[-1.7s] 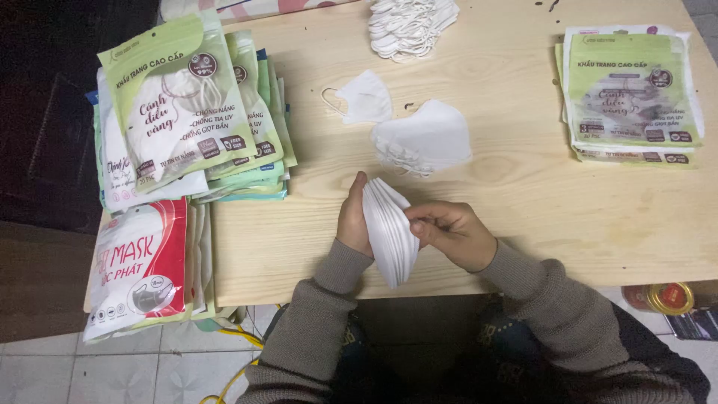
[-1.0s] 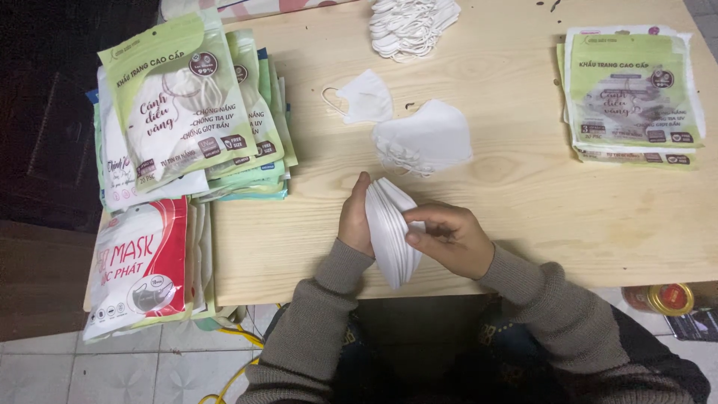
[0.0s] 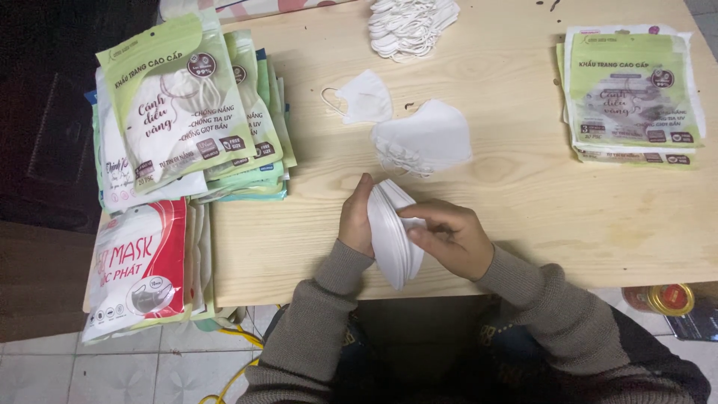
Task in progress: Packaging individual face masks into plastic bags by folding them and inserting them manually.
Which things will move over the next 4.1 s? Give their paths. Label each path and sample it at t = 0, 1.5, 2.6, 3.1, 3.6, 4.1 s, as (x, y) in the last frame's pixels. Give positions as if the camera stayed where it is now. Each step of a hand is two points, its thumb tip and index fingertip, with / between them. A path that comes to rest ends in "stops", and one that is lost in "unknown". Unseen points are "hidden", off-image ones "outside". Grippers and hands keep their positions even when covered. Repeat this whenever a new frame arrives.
stack of white face masks: (394, 233) (396, 233) (395, 232) (398, 228) (415, 189) (412, 189)
left hand: (367, 179)/(384, 187) (367, 178)/(384, 187) (362, 179)/(378, 186) (385, 176)/(385, 195) (386, 202)/(367, 212) (422, 224)/(398, 191)
right hand: (404, 231)/(395, 209) (407, 234)/(398, 215) (406, 232)/(397, 209) (410, 225)/(416, 185) (452, 192)/(465, 168) (454, 210)/(457, 181)

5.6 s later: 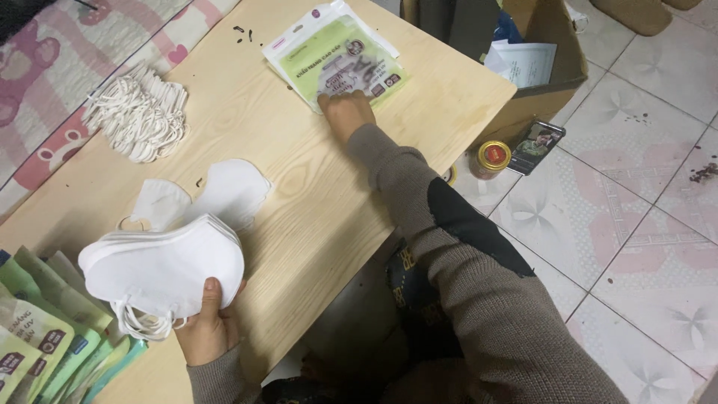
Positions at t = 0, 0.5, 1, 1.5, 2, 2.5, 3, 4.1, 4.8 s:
stack of white face masks: (164, 269) (128, 291) (147, 282) (288, 191) (335, 179) (331, 180) (339, 276) (330, 302) (321, 237)
green plastic mask bag: (339, 65) (318, 179) (287, 281) (273, 280) (271, 279) (262, 281) (246, 279) (235, 268) (241, 267)
left hand: (209, 279)/(167, 271) (188, 290)/(180, 282) (192, 280)/(168, 276) (296, 261)/(278, 244) (324, 260)/(286, 230) (315, 272)/(286, 241) (278, 276)/(277, 257) (241, 294)/(238, 280) (266, 282)/(262, 269)
right hand: (347, 110)/(331, 106) (258, 213)/(244, 206) (229, 242)/(218, 231) (293, 186)/(286, 170) (344, 170)/(335, 151) (341, 169)/(328, 155) (330, 258)/(276, 250) (318, 281)/(277, 289) (309, 222)/(301, 211)

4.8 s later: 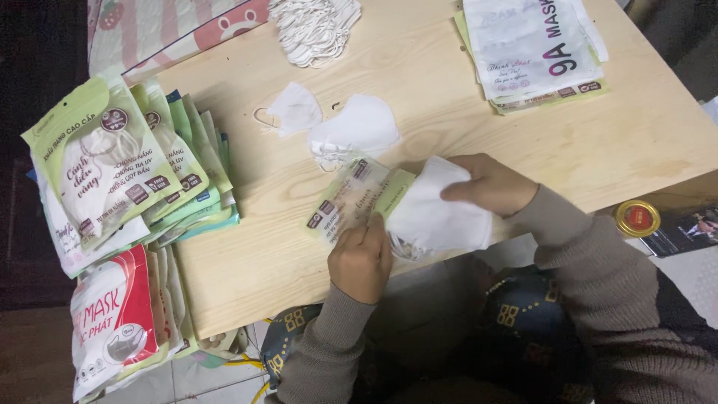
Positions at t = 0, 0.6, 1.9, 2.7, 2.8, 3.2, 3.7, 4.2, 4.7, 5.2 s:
stack of white face masks: (438, 211) (403, 231) (349, 236) (327, 230) (321, 226) (381, 250) (372, 241) (298, 274) (104, 365) (121, 314)
green plastic mask bag: (361, 202) (351, 222) (358, 232) (339, 227) (337, 221) (371, 232) (366, 226) (294, 250) (102, 357) (122, 309)
left hand: (377, 226)/(379, 213) (385, 226)/(386, 217) (425, 273)/(416, 242) (364, 275)/(372, 247) (336, 283)/(345, 249) (309, 256)/(278, 234) (328, 257)/(277, 208) (267, 353)/(221, 310) (71, 389)/(64, 388) (98, 338)/(64, 374)
right hand: (436, 192)/(428, 177) (399, 226)/(395, 196) (417, 218)/(394, 206) (419, 179)/(406, 162) (417, 194)/(403, 142) (395, 215)/(383, 197) (388, 200)/(382, 189) (296, 235)/(291, 221) (144, 329)/(167, 307) (257, 286)/(255, 278)

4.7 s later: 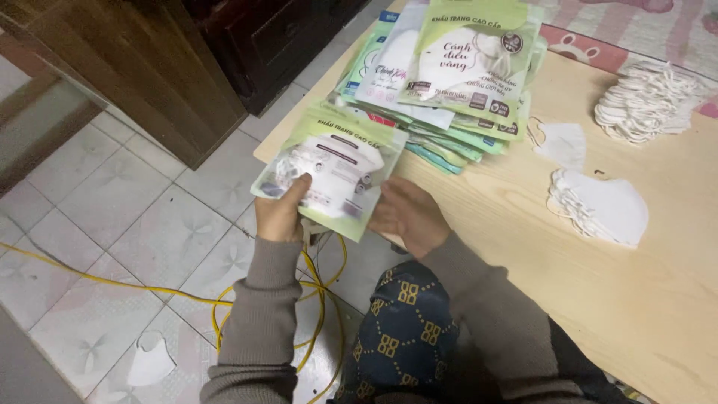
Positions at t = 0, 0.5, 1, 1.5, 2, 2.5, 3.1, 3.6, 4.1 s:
stack of white face masks: (328, 174) (333, 150) stops
green plastic mask bag: (333, 168) (338, 148) stops
bunch of white face masks: hidden hidden hidden (610, 210) (597, 204) (624, 197) (543, 234) (547, 234) (523, 231)
white face mask: hidden hidden hidden hidden hidden hidden (593, 197) (588, 198) (611, 195)
left hand: (315, 170)/(295, 161) (316, 151)/(268, 147) (304, 152)/(254, 158) (478, 231)/(461, 204) (544, 197)/(540, 188) (559, 195)/(552, 188) (533, 208)/(539, 218) (533, 206)/(538, 214) (514, 204)/(519, 211)
right hand: (381, 183)/(379, 180) (459, 234)/(448, 225) (524, 241)/(517, 233) (641, 229)/(645, 225) (605, 218)/(657, 203) (645, 211)/(657, 207) (613, 213)/(623, 211) (606, 214)/(645, 194) (663, 196)/(667, 192)

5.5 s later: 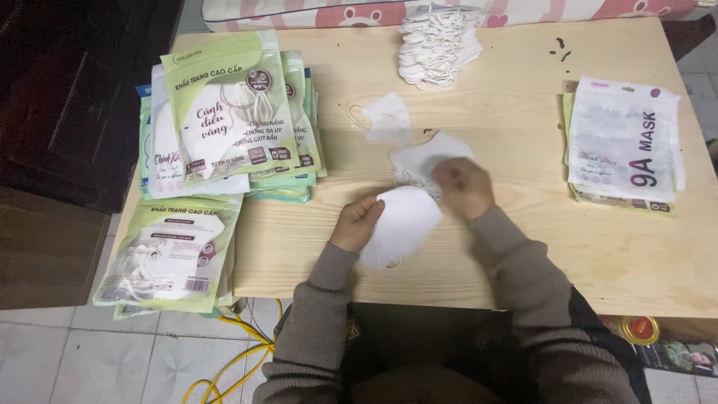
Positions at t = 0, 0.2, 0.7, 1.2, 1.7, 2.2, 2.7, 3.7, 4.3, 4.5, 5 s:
white face mask: (432, 157) (432, 159) (446, 150) (410, 216) hidden hidden hidden hidden hidden hidden hidden
white face mask: hidden hidden hidden (437, 157) (437, 157) (434, 159) (457, 153) (407, 217) hidden hidden hidden
white face mask: hidden hidden hidden hidden hidden hidden hidden (443, 161) (439, 162) (438, 161) (462, 149)
right hand: (434, 176)/(438, 165) (446, 167)/(468, 143) (466, 144)/(470, 136) (422, 201)/(424, 198) (436, 179)/(439, 170) (452, 169)/(471, 145) (484, 142)/(493, 126) (421, 203)/(424, 181) (460, 171)/(480, 152) (461, 173)/(476, 154) (494, 145)/(500, 139)

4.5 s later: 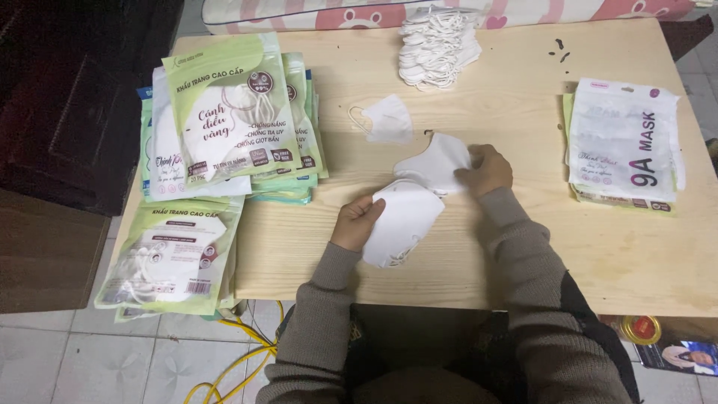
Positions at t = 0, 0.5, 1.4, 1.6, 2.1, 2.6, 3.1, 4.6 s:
white face mask: (438, 160) (460, 149) (409, 207) (409, 206) (411, 210) (409, 215) hidden hidden
white face mask: hidden hidden (446, 162) (446, 162) (446, 162) (446, 162) (446, 162) (407, 212)
right hand: (460, 173)/(475, 154) (492, 145)/(499, 139) (432, 209)/(436, 206) (431, 208)/(437, 206) (432, 203)/(434, 198) (436, 203)/(439, 196) (444, 182)/(448, 174) (413, 201)/(418, 184)

